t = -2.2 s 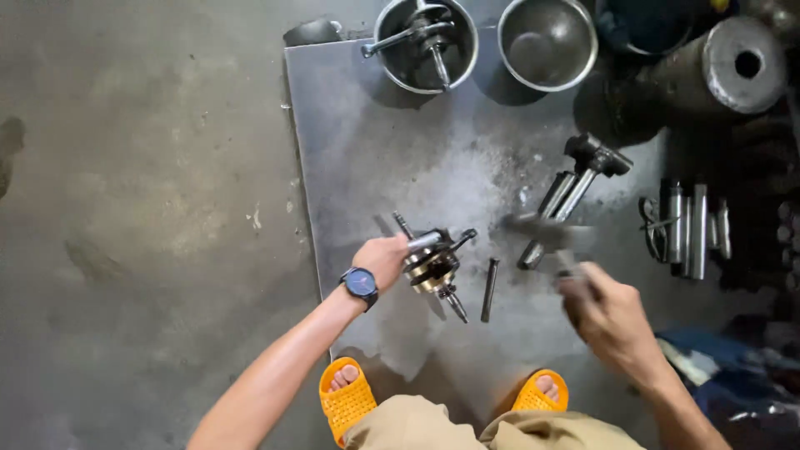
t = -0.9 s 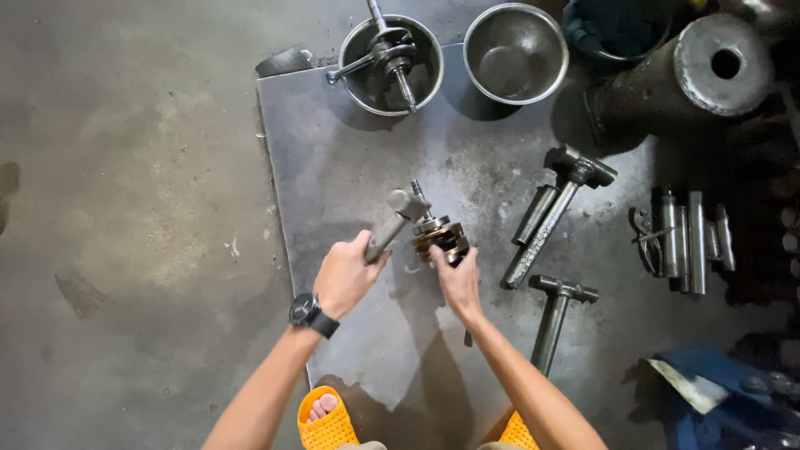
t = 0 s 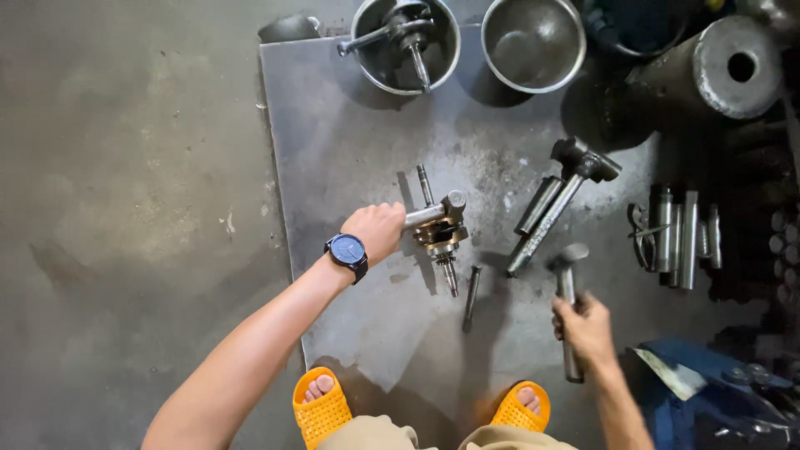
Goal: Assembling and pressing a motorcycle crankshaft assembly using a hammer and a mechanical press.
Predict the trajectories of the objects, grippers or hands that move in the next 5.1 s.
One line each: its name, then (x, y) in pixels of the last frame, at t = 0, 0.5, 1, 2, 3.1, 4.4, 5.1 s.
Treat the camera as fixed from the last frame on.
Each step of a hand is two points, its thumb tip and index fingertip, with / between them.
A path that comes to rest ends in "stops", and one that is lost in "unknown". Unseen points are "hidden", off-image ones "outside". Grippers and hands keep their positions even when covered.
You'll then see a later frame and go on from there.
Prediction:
wedge-headed steel hammer: (429, 214) (431, 220) (433, 212) (344, 230) (439, 209) (427, 206) (371, 186)
T-shaped hammer with cylindrical head: (568, 281) (530, 193) (499, 241) (580, 292) (580, 292) hidden (577, 252)
left hand: (391, 225)/(389, 220) (391, 228)/(392, 224) (401, 223)/(399, 221) (351, 259)/(340, 264) (408, 222)/(398, 209) (384, 207)/(383, 207) (371, 212)/(360, 213)
right hand: (557, 302)/(562, 299) (510, 237)/(515, 238) (530, 275)/(533, 279) (434, 225)/(429, 242) (442, 255)/(470, 241) (597, 260)/(588, 249) (569, 274)/(585, 277)

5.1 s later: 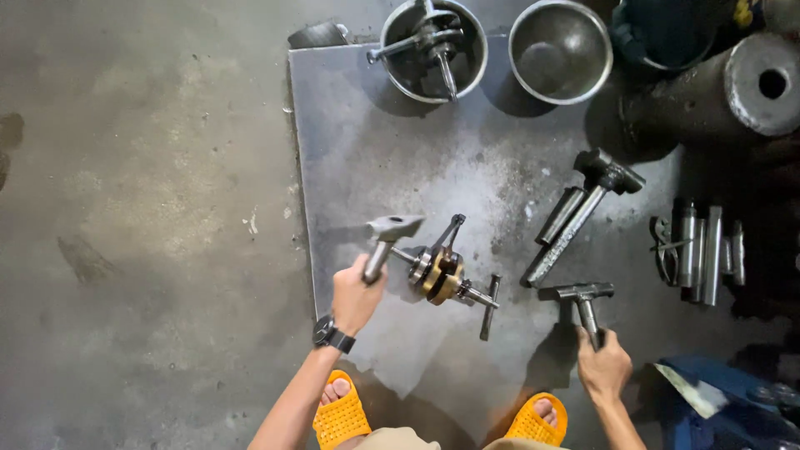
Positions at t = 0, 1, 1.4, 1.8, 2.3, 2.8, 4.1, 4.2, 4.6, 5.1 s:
crankshaft with brass-colored webs: (439, 274) (454, 266) (452, 281) stops
wedge-headed steel hammer: (384, 244) (381, 251) (435, 262) (428, 260) (431, 257) (429, 255) (419, 277) (418, 274) (373, 275) (393, 304)
T-shaped hammer with cylindrical head: (585, 309) (569, 349) (569, 349) (568, 337) (643, 247) (522, 283) (635, 309) (579, 276) (586, 342) (686, 420)
left hand: (384, 269)/(374, 269) (380, 278)/(362, 280) (405, 281)/(399, 271) (401, 284)/(399, 266) (397, 275)/(394, 266) (392, 272)/(391, 267) (400, 295)/(389, 292) (397, 294)/(387, 290) (378, 296)/(364, 302) (385, 316)/(375, 313)
right hand: (578, 328)/(594, 331) (446, 273)/(453, 276) (435, 302)/(466, 288) (557, 355)/(585, 346) (598, 303)/(586, 310) (524, 304)/(533, 313) (626, 322)/(587, 317) (558, 299)/(538, 301) (566, 344)/(572, 345) (702, 403)/(663, 381)

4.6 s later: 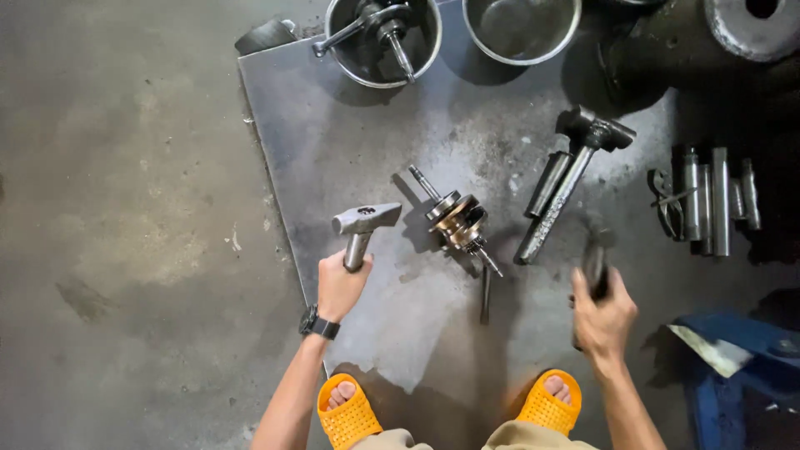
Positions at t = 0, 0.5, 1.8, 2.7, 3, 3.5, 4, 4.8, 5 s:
wedge-headed steel hammer: (361, 235) (385, 261) (378, 261) (368, 235) (404, 223) (433, 202) (445, 196) (451, 207) (449, 209)
T-shaped hammer with cylindrical head: (594, 267) (703, 333) (607, 272) (607, 272) (607, 272) (607, 272) (610, 229) (588, 211) (603, 274)
left hand: (370, 256)/(358, 264) (379, 274)/(367, 273) (382, 274)/(373, 279) (379, 260)/(366, 267) (403, 243)/(382, 247) (414, 226)/(404, 214) (414, 220)/(407, 209) (423, 229)/(419, 219) (421, 232)/(419, 221)
right hand: (575, 274)/(583, 275) (726, 312)/(679, 295) (493, 199)/(475, 219) (474, 203)/(456, 227) (446, 229)/(475, 225) (544, 263)/(576, 251) (610, 250)/(593, 264) (592, 254)/(592, 271) (601, 298)/(614, 312)

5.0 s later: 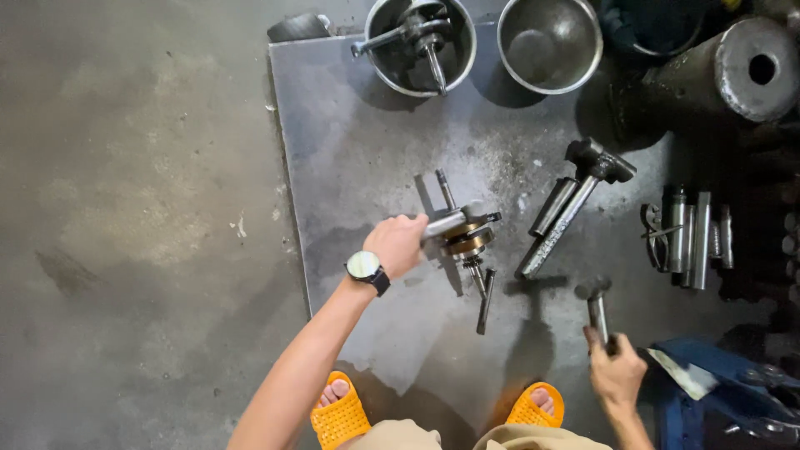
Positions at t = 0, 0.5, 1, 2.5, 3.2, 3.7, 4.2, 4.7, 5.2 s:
crankshaft with brass-colored webs: (465, 236) (465, 236) (447, 238) (452, 248) (447, 247) (447, 247) (447, 247) (447, 247) (456, 225)
wedge-headed steel hammer: (448, 222) (344, 226) (350, 257) (418, 237) (428, 236) (437, 236) (419, 232) (378, 228) (374, 228)
T-shaped hammer with cylindrical head: (598, 309) (588, 319) (571, 334) (571, 334) (558, 330) (730, 355) (589, 329) (574, 322) (574, 322)
left hand: (416, 243)/(415, 232) (355, 252)/(350, 245) (353, 280)/(346, 274) (389, 261)/(384, 248) (386, 253)/(387, 244) (395, 247)/(396, 242) (405, 258)/(404, 242) (374, 256)/(370, 250) (365, 255)/(364, 242)
right hand: (588, 329)/(599, 344) (581, 341)/(599, 345) (472, 226)/(441, 237) (431, 260)/(467, 256) (547, 339)/(550, 340) (517, 298)/(522, 298) (576, 351)/(585, 353) (494, 247)/(470, 255) (455, 236)/(461, 235)

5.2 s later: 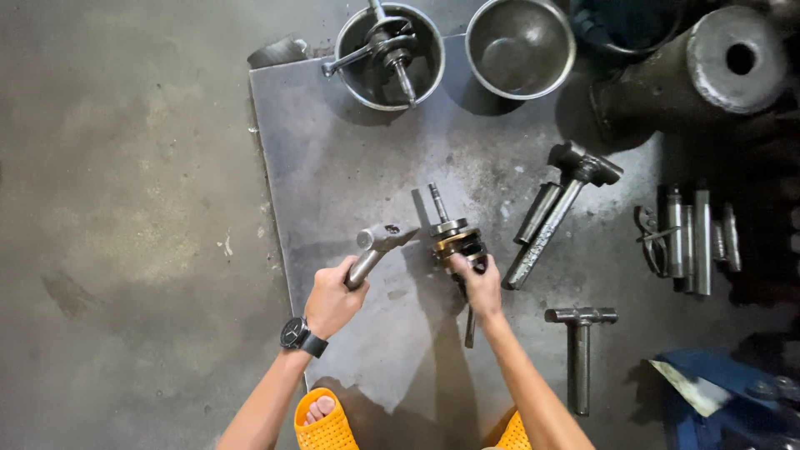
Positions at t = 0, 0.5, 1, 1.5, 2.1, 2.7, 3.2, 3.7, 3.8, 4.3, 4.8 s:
crankshaft with brass-colored webs: (458, 247) (437, 266) (424, 273) (424, 273) (424, 273) (445, 269) (453, 264) (438, 268) stops
wedge-headed steel hammer: (374, 251) (411, 261) (417, 257) (417, 243) (399, 241) (377, 246) (386, 250) (416, 255) (416, 250) (429, 249) (436, 256)
T-shaped hammer with cylindrical head: (580, 344) (580, 344) (565, 334) (590, 306) (596, 334) (583, 357) (583, 357) (583, 357) (574, 343) (560, 288) (535, 270)
left hand: (364, 280)/(363, 266) (381, 282)/(376, 271) (379, 276)/(381, 268) (379, 263)/(379, 257) (379, 268)/(377, 250) (365, 278)/(362, 262) (370, 280)/(366, 267) (382, 272)/(383, 265) (382, 267)/(382, 259) (388, 267)/(391, 257) (395, 271)/(398, 262)
right hand: (457, 257)/(463, 255) (426, 298)/(465, 271) (558, 353)/(574, 348) (524, 288)/(525, 283) (588, 351)/(607, 353) (472, 257)/(441, 274) (435, 277)/(466, 271) (506, 304)/(539, 288) (550, 325)/(585, 318) (564, 303)/(552, 303) (525, 294)/(531, 296)

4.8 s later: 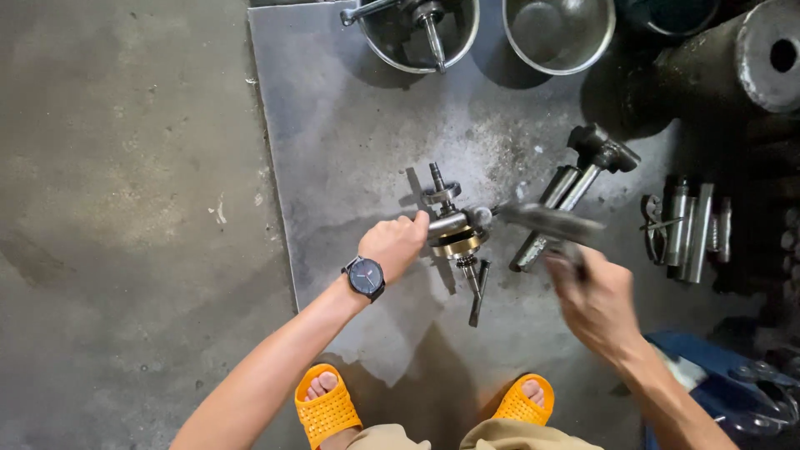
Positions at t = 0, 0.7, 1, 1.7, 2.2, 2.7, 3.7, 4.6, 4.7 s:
crankshaft with brass-colored webs: (456, 238) (456, 238) (400, 234) (397, 241) (398, 243) (403, 242) (419, 236) (489, 169) (495, 173)
wedge-headed steel hammer: (451, 222) (335, 241) (339, 235) (326, 249) (327, 246) (331, 244) (328, 257) (272, 272) (250, 294)
T-shaped hammer with cylindrical head: (560, 238) (581, 318) stops
ball bearing ring: (441, 193) (441, 193) (441, 193) (376, 124) (352, 105) stops
left hand: (407, 237)/(411, 227) (366, 268)/(365, 261) (365, 266)/(364, 260) (358, 277)/(357, 269) (359, 278)/(357, 272) (363, 272)/(361, 257) (362, 282)/(359, 268) (307, 313)/(311, 294) (289, 338)/(289, 321)
right hand: (550, 262)/(555, 264) (561, 319)/(580, 306) (425, 252)/(432, 228) (380, 144)/(387, 136) (420, 152)/(427, 133) (429, 273)/(430, 267) (467, 214)/(461, 201) (522, 174)/(524, 163) (524, 181)/(523, 158)

